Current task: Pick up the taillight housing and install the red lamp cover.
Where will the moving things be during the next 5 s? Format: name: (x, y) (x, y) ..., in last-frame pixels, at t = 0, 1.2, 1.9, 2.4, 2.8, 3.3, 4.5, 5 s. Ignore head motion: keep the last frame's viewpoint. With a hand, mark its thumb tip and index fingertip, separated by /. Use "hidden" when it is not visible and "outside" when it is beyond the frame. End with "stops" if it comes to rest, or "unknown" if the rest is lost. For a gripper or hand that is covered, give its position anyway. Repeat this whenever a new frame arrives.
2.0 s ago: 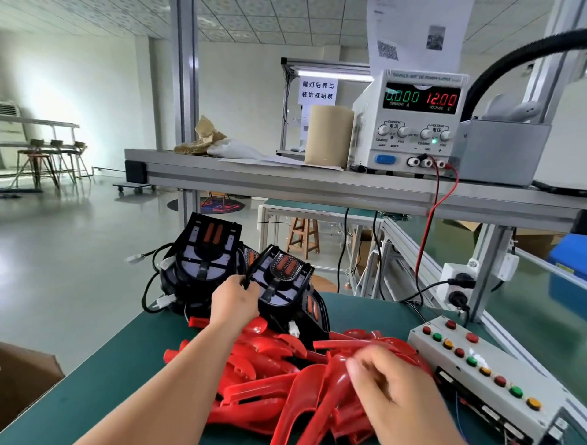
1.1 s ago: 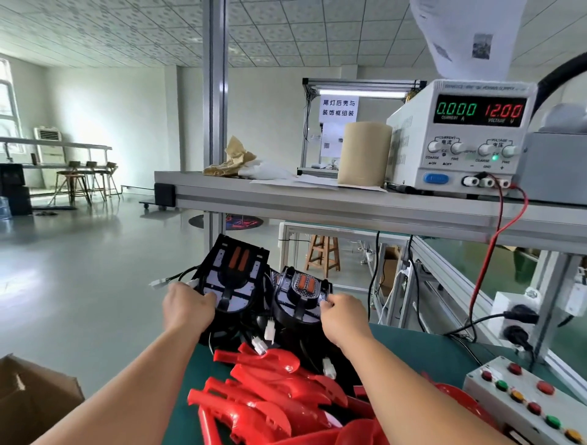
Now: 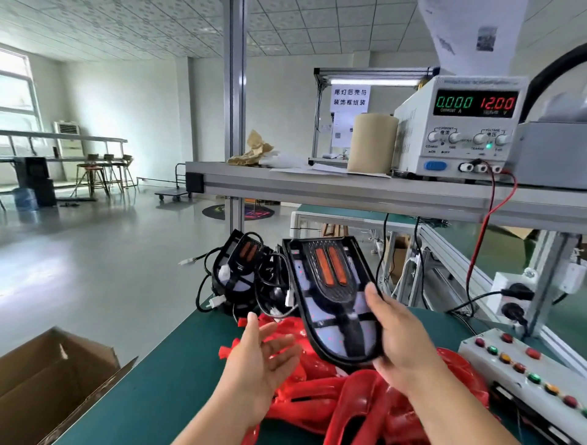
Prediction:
black taillight housing with power cord: (334, 295) outside outside outside outside outside outside outside
red lamp cover: (376, 413) (376, 413) (397, 348) outside outside outside outside outside
left hand: (254, 313)/(283, 326) (363, 408)/(343, 371) (407, 360)/(392, 342) outside outside outside outside outside
right hand: (362, 288)/(337, 291) outside outside outside outside outside outside outside

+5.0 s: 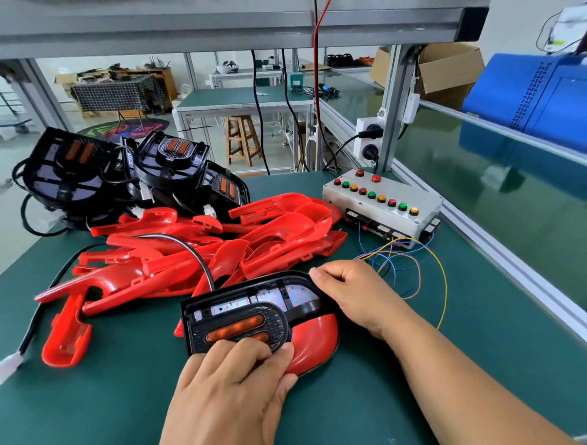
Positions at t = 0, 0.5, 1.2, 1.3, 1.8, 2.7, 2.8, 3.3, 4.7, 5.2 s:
black taillight housing with power cord: (260, 323) (246, 313) (242, 311) (242, 311) (242, 311) (244, 318) (239, 321) (232, 323) stops
red lamp cover: (301, 349) (279, 337) (273, 337) (273, 344) (271, 333) (258, 344) (254, 347) (246, 351) stops
red lamp cover: (68, 334) (68, 334) (68, 334) (68, 334) (68, 334) (68, 334) (68, 334) (68, 334) (29, 321) (183, 256)
left hand: (292, 378)/(294, 354) (257, 361)/(268, 333) (253, 359)/(262, 336) (256, 357)/(264, 342) (246, 359)/(261, 332) (212, 334)/(217, 291) (193, 339)/(168, 278) (188, 352)/(198, 320) (54, 329)/(60, 319) (243, 209)/(243, 165)
right hand: (308, 268)/(315, 288) (297, 340)/(279, 275) (292, 340)/(274, 271) (293, 339)/(275, 270) (290, 331)/(274, 272) (282, 322)/(277, 281) (285, 324)/(279, 281) (286, 326)/(277, 289) (283, 304)/(286, 285) (260, 228)/(250, 211)

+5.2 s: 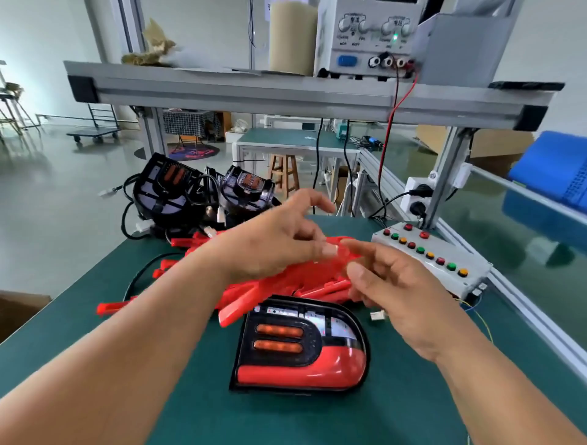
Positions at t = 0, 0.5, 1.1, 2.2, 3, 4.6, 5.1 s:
red lamp cover: (289, 280) (317, 295) (311, 308) (308, 318) (306, 314) (317, 307) (315, 306)
left hand: (335, 250)/(337, 215) (290, 302)/(300, 287) (283, 302)/(286, 297) (273, 312)/(287, 302) (279, 317)/(283, 299) (281, 299)/(277, 288) (273, 294)/(272, 290)
right hand: (349, 268)/(336, 251) (353, 305)/(354, 288) (338, 322)/(341, 303) (337, 321)/(340, 311) (343, 328)/(334, 306) (343, 315)/(331, 304) unknown

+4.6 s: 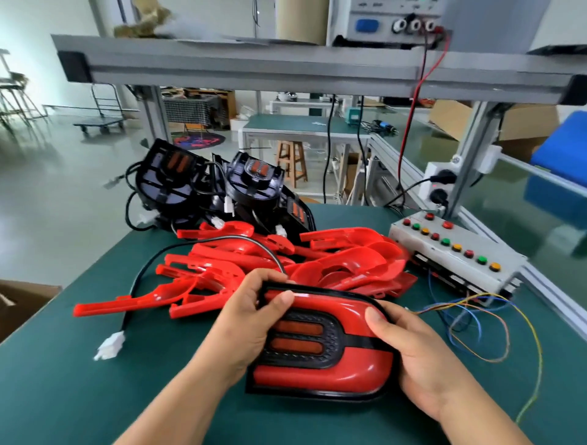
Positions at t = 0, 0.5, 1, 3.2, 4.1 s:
red lamp cover: (330, 376) (328, 370) (328, 377) hidden (285, 352)
red lamp cover: (335, 306) (336, 306) (333, 307) hidden (321, 302)

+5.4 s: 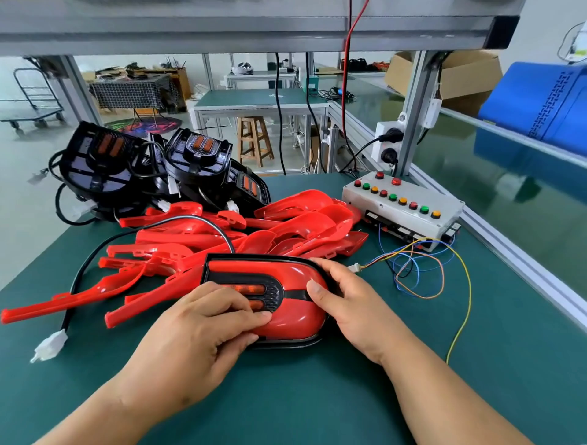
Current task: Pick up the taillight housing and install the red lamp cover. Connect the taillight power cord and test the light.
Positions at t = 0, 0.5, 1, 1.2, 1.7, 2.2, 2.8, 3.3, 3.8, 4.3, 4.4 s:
black taillight housing with power cord: (271, 298) (270, 299) (263, 300) (262, 300) (263, 300) (268, 313) stops
red lamp cover: (283, 323) (284, 325) (271, 328) (271, 327) (272, 329) (281, 342) stops
red lamp cover: (79, 297) (79, 297) (79, 297) (79, 297) (79, 297) (92, 291) (111, 270) stops
white test connector with colored wires: (354, 268) (354, 268) (354, 268) (354, 268) (354, 268) (354, 268) (357, 274) (345, 243) (354, 231) (332, 204) (325, 202)
left hand: (255, 335)/(270, 318) (258, 335)/(275, 320) (213, 323)/(230, 298) (210, 325)/(223, 302) (215, 328)/(229, 302) (56, 297)/(57, 299) (9, 289)/(20, 293) outside (316, 191)/(312, 185) (311, 208)/(317, 208) (304, 200)/(308, 212)
right hand: (306, 283)/(303, 258) (291, 296)/(300, 259) (294, 308)/(296, 258) (292, 308)/(293, 261) (292, 309)/(294, 259) (339, 261)/(331, 244) (351, 275)/(354, 265) (346, 243)/(347, 244) (356, 239)/(355, 245) (336, 213)/(336, 212) (330, 209)/(330, 209)

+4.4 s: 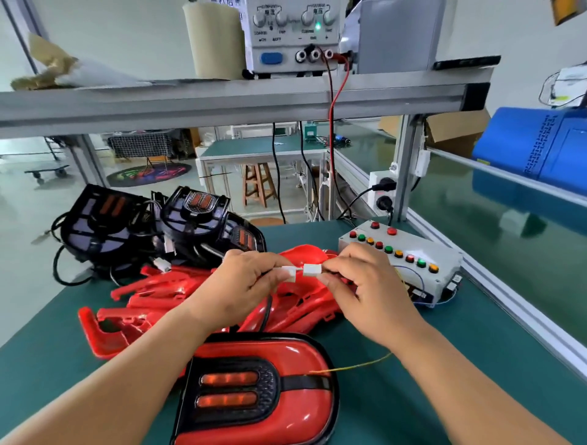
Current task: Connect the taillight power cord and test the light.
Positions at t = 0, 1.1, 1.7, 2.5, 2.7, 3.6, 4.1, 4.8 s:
black taillight housing with power cord: (257, 392) (257, 392) (257, 392) (274, 362) (275, 351) stops
red lamp cover: (273, 424) (273, 424) (273, 424) (273, 424) (295, 374) (285, 381) stops
red lamp cover: (269, 351) (269, 351) (269, 351) (269, 351) (276, 316) (285, 317) stops
white test connector with colored wires: (312, 270) (275, 272) (268, 282) (284, 287) (295, 296) stops
left hand: (293, 265)/(298, 274) (279, 274)/(279, 279) (272, 282)/(269, 288) (273, 431)/(229, 303) (277, 416)/(219, 300) (266, 418)/(216, 298) stops
right hand: (320, 273)/(320, 271) (287, 272)/(295, 282) (282, 278)/(289, 287) (300, 277)/(306, 269) (324, 250)/(346, 247) (319, 246)/(344, 253) (333, 250)/(362, 244) (331, 252)/(361, 245)

